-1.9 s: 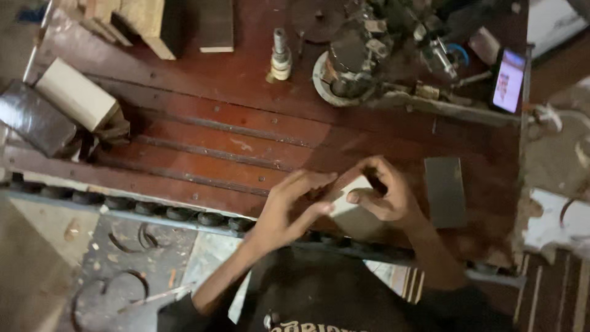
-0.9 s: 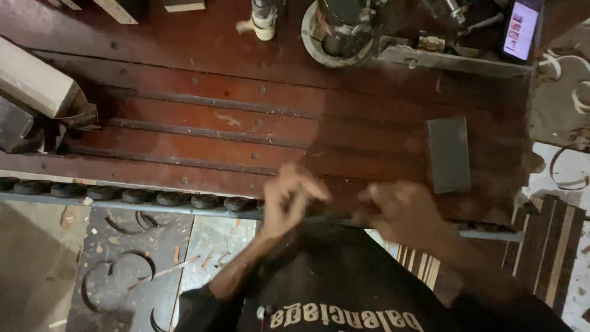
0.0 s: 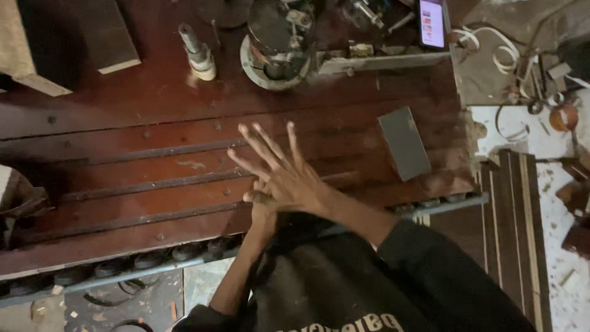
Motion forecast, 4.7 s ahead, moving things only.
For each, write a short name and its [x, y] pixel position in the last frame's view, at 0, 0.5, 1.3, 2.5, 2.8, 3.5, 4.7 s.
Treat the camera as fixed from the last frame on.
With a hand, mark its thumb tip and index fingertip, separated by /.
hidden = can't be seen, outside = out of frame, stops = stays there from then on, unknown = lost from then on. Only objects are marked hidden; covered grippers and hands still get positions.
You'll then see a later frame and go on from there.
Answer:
white laminated board with brown edging: [327, 187] [312, 188] outside outside stops
small dark brown laminated board: [105, 35] [105, 35] [105, 35] [105, 35] [105, 35] [105, 35] [173, 148]
left hand: [295, 191]/[289, 169] [298, 187]/[296, 182] [83, 256]/[69, 257] [93, 127]/[91, 105] [156, 129]/[154, 134] [177, 159]/[171, 146] [100, 127]/[75, 89]
right hand: [252, 196]/[239, 147] [326, 174]/[324, 135] [11, 165]/[13, 123] [185, 104]/[157, 82] [192, 104]/[163, 80] [230, 98]/[170, 74] [160, 135]/[144, 66]

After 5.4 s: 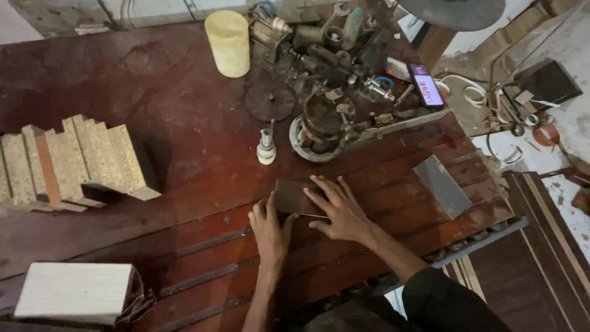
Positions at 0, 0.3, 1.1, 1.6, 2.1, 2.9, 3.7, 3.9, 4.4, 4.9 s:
small dark brown laminated board: [304, 198] [307, 199] [321, 193] [284, 179] [248, 195] [268, 240] [293, 197] [302, 189] [318, 192] [319, 193]
left hand: [293, 214]/[272, 192] [296, 214]/[276, 192] [310, 208]/[298, 194] [250, 176]/[248, 174] [227, 191]/[225, 185] outside outside [269, 249]/[257, 238] [299, 209]/[287, 197] [301, 210]/[289, 202]
right hand: [311, 223]/[307, 189] [308, 217]/[303, 187] [324, 208]/[321, 186] [285, 198]/[285, 179] [242, 220]/[237, 202] [271, 261]/[263, 254] [292, 215]/[292, 187] [302, 202]/[306, 176] [313, 211]/[316, 183] [316, 211]/[317, 184]

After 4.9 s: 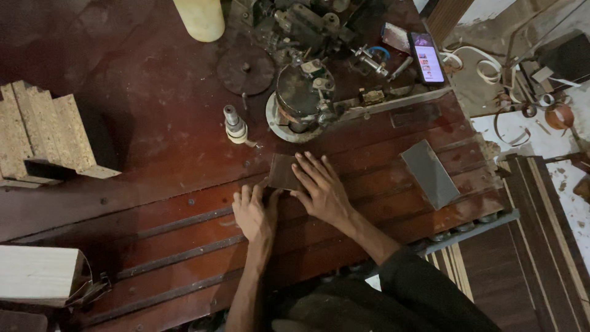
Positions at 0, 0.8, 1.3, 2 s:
small dark brown laminated board: [295, 174] [269, 159] [227, 174] [224, 157]
left hand: [277, 191]/[265, 182] [211, 157]/[202, 156] [201, 165]/[195, 158] [238, 170]/[203, 166]
right hand: [292, 193]/[294, 165] [270, 178]/[270, 159] [217, 201]/[213, 180] [277, 182]/[255, 179]

